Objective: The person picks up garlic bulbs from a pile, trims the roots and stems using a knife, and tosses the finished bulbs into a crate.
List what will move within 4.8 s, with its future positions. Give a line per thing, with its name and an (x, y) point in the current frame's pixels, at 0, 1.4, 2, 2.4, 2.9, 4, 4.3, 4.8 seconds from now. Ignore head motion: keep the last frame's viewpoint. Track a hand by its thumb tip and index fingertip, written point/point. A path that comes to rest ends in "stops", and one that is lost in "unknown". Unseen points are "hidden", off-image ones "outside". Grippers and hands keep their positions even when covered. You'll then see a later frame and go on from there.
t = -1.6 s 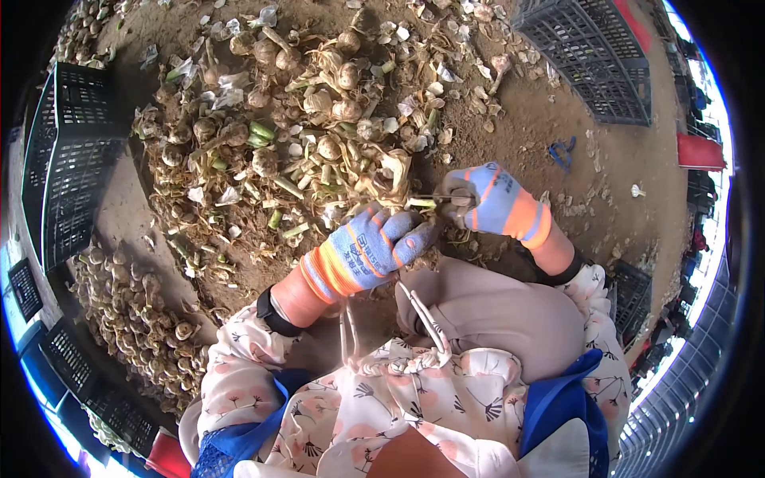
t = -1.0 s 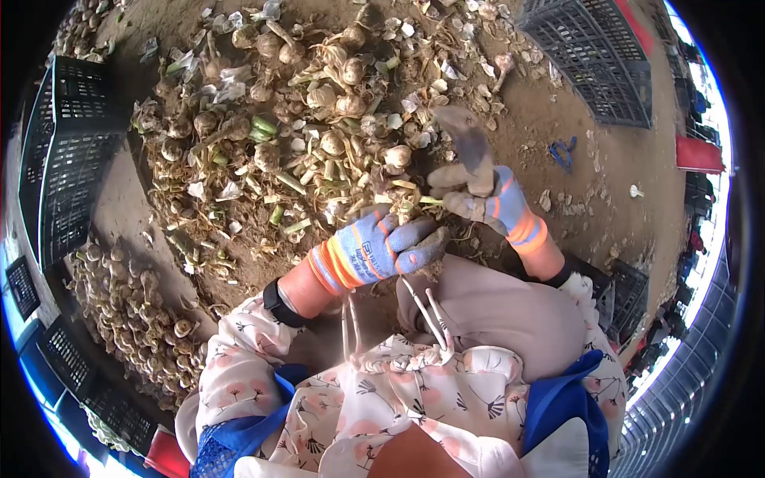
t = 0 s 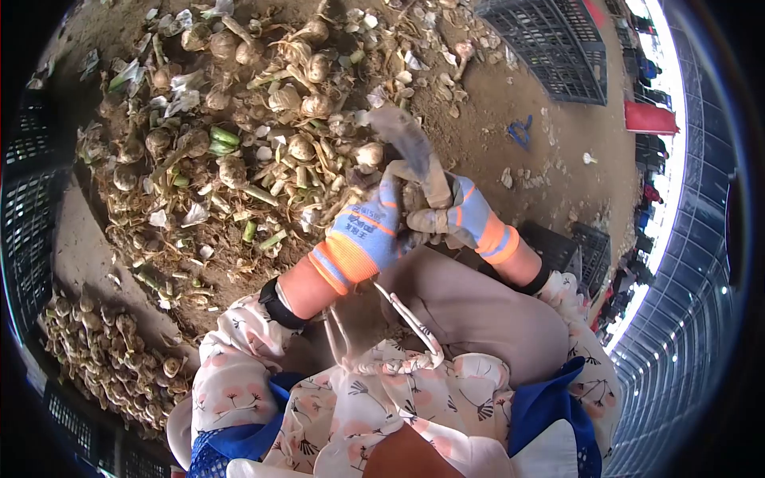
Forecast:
curved knife: (418, 155) (465, 60) (421, 169) (385, 215) (407, 185) (401, 114) (418, 192) (398, 212)
pinkish garlic bulb: (465, 50) (473, 52) (409, 173) (396, 193) (414, 219) hidden hidden hidden
garlic bulb with long green stem: hidden (371, 196) hidden hidden hidden (370, 164) (359, 183) (373, 195)
left hand: (411, 231)/(387, 166) (76, 350)/(81, 340) (423, 192)/(391, 143) (399, 211)/(390, 176) (415, 231)/(427, 198) (384, 225)/(328, 153) (412, 213)/(378, 168) (424, 228)/(416, 197)
right hand: (419, 222)/(400, 183) (455, 74)/(458, 73) (427, 190)/(422, 167) (430, 207)/(424, 178) (449, 189)/(437, 174) (410, 168)/(396, 170) (438, 209)/(433, 171) (431, 207)/(426, 182)

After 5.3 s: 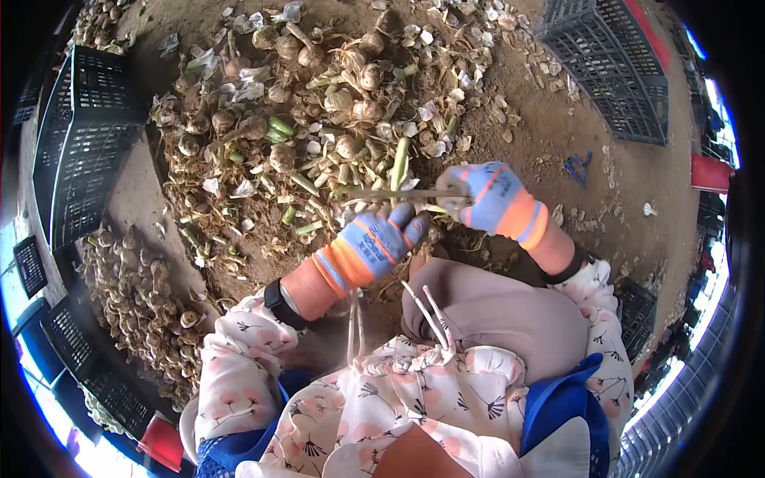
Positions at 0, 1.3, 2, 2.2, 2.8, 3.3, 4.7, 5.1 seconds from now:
curved knife: (409, 194) (450, 169) (444, 176) (496, 147) (443, 197) (412, 188) (421, 209) (442, 192)
large pale garlic bulb: hidden (413, 199) (413, 230) (406, 229) (359, 267) hidden hidden hidden
small brown garlic bulb: (427, 234) (427, 234) (427, 234) (427, 234) (427, 234) (412, 210) (405, 227) (346, 261)
left hand: (404, 243)/(418, 217) (440, 226)/(414, 164) (447, 260)/(428, 200) (442, 255)/(423, 192) (338, 271)/(355, 254) (362, 246)/(344, 220) (416, 263)/(442, 232) (343, 267)/(356, 252)
right hand: (457, 198)/(453, 188) (443, 230)/(429, 205) (468, 204)/(471, 188) (495, 185)/(495, 172) (464, 217)/(458, 202) (421, 223)/(421, 195) (464, 220)/(456, 204) (463, 214)/(460, 204)

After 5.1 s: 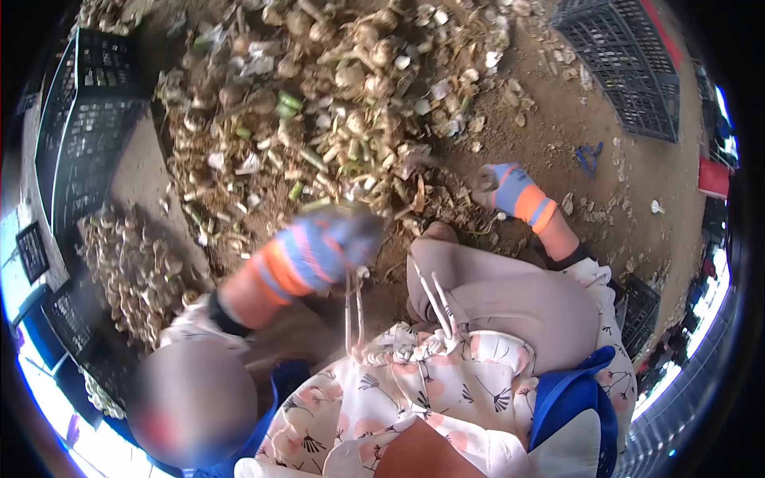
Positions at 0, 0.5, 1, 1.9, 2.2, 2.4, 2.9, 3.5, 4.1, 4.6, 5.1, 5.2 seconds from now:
curved knife: (454, 171) (366, 184) (438, 125) (469, 170) (403, 185) (437, 184) (413, 164) (355, 187) (441, 161) (417, 170) (430, 186) (437, 167)
small pale garlic bulb: hidden (375, 202) (403, 177) (406, 207) (403, 209) (332, 215) hidden hidden hidden hidden hidden hidden
dirt-covered garlic bulb: (290, 133) (290, 133) (290, 133) (290, 133) (290, 133) (290, 133) (291, 131) (353, 169) (381, 188) (337, 240) hidden hidden
left hand: (353, 241)/(367, 225) (164, 279)/(148, 275) (423, 202)/(402, 150) (422, 227)/(433, 191) (408, 228)/(434, 212) (326, 240)/(345, 225) (304, 150)/(278, 119) (377, 193)/(378, 163) (404, 213)/(408, 172) (331, 258)/(335, 240) (263, 108)/(260, 79) (266, 114)/(249, 82)
right hand: (475, 194)/(472, 184) (386, 211)/(366, 194) (445, 200)/(432, 173) (484, 181)/(481, 167) (446, 198)/(426, 172) (460, 212)/(457, 198) (431, 196)/(432, 187) (405, 192)/(399, 162) (456, 169)/(450, 155) (442, 186)/(439, 170) (438, 209)/(440, 198) (446, 195)/(449, 184)

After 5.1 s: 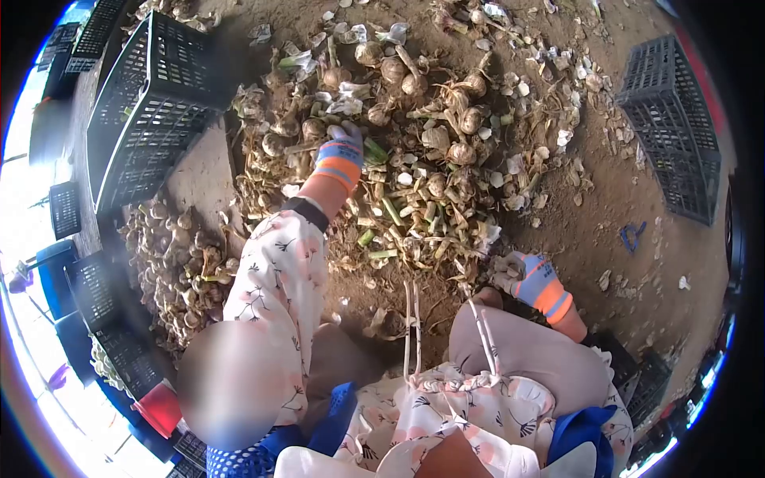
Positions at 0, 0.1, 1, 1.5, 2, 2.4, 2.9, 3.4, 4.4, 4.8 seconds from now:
curved knife: (493, 258) (503, 242) (462, 272) (528, 256) (508, 236) (449, 117) (537, 163) (479, 266) (480, 235) (448, 138)
brown garlic bulb with thick stem: (349, 134) (349, 139) (469, 251) (469, 263) (357, 255) hidden hidden hidden hidden hidden
garlic bulb with green-tipped stem: (470, 121) (470, 121) (470, 121) (470, 121) (470, 121) (461, 120) (466, 208) (484, 246) (477, 271) (215, 268)
left hand: (347, 151)/(347, 121) (351, 159)/(337, 123) (491, 279)/(472, 239) (472, 282)/(499, 266) (354, 265)/(362, 252) (264, 271)/(245, 243) (480, 234)/(465, 173) (501, 275)/(483, 230) (469, 289)/(493, 284) (243, 290)/(218, 270)
right hand: (496, 282)/(499, 271) (506, 270)/(509, 259) (504, 277)/(510, 255) (536, 259)/(535, 251) (517, 258)/(519, 251) (467, 126)/(468, 98) (516, 231)/(506, 212) (516, 278)/(525, 255) (512, 256)/(508, 240) (472, 163)/(466, 144)

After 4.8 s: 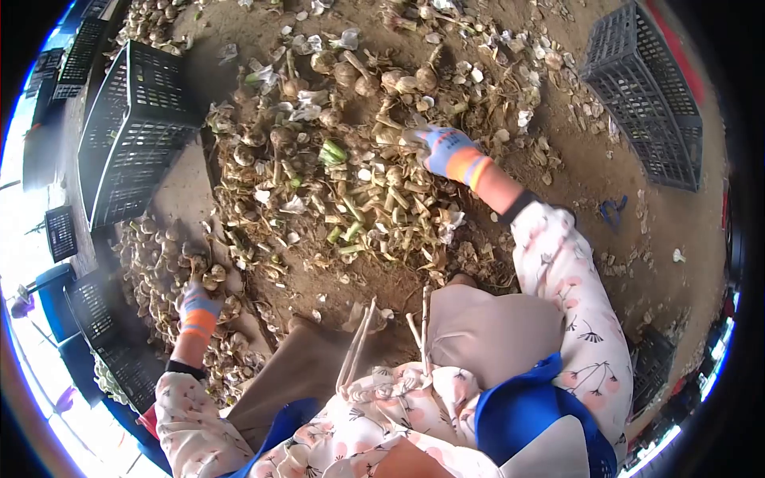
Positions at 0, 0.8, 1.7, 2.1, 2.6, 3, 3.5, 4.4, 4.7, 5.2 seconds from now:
curved knife: (400, 131) (518, 165) (428, 260) (528, 211) (429, 237) (493, 218) (347, 245) (374, 178) (378, 145) (443, 211)
garlic bulb with dry stem: (416, 148) (416, 154) (432, 235) (442, 246) (432, 251) (392, 247) (344, 258) hidden hidden hidden
round tan garlic bulb: (394, 176) (394, 176) (394, 176) (394, 176) (394, 176) (394, 176) (394, 176) (402, 172) (395, 185) (442, 198)
left hand: (225, 291)/(201, 274) (428, 169)/(424, 141) (455, 276)/(464, 246) (460, 269)/(457, 215) (437, 254)/(445, 251) (386, 259)/(394, 249) (345, 274)/(350, 264) (199, 327)/(197, 319) (348, 246)/(340, 209) (467, 222)/(442, 170)
right hand: (426, 152)/(420, 135) (490, 209)/(484, 189) (473, 266)/(476, 241) (517, 219)/(521, 208) (474, 247)/(458, 214) (496, 245)/(499, 238) (385, 257)/(377, 238) (413, 183)/(404, 168) (405, 179)/(396, 163) (478, 226)/(475, 199)

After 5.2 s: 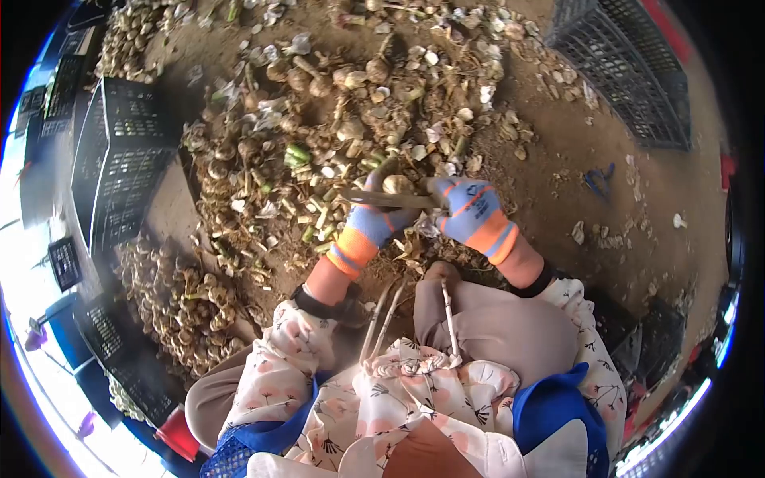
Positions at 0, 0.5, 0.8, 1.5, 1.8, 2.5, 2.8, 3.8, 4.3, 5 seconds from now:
curved knife: (397, 200) (450, 161) (415, 208) (494, 158) (385, 216) (310, 61) (323, 108) (416, 225) (435, 188) (400, 77)
round tan garlic bulb: (398, 186) (410, 208) (391, 208) (407, 227) (398, 235) (187, 281) hidden hidden hidden hidden
tan garlic bulb with stem: (350, 129) (350, 129) (350, 129) (350, 129) (350, 129) (350, 129) (354, 127) (411, 213) (412, 222) hidden
left hand: (420, 207)/(392, 158) (432, 233)/(420, 192) (418, 223)/(398, 189) (422, 245)/(416, 204) (401, 253)/(420, 239) (204, 292)/(187, 282) (307, 189)/(295, 171) (431, 243)/(432, 226) (414, 238)/(433, 218) (194, 298)/(168, 287)
right hand: (436, 210)/(429, 183) (433, 221)/(425, 204) (434, 231)/(432, 200) (492, 196)/(495, 187) (433, 218)/(420, 197) (340, 82)/(343, 61) (349, 129)/(341, 107) (466, 220)/(466, 198) (458, 204)/(455, 189) (406, 97)/(405, 76)

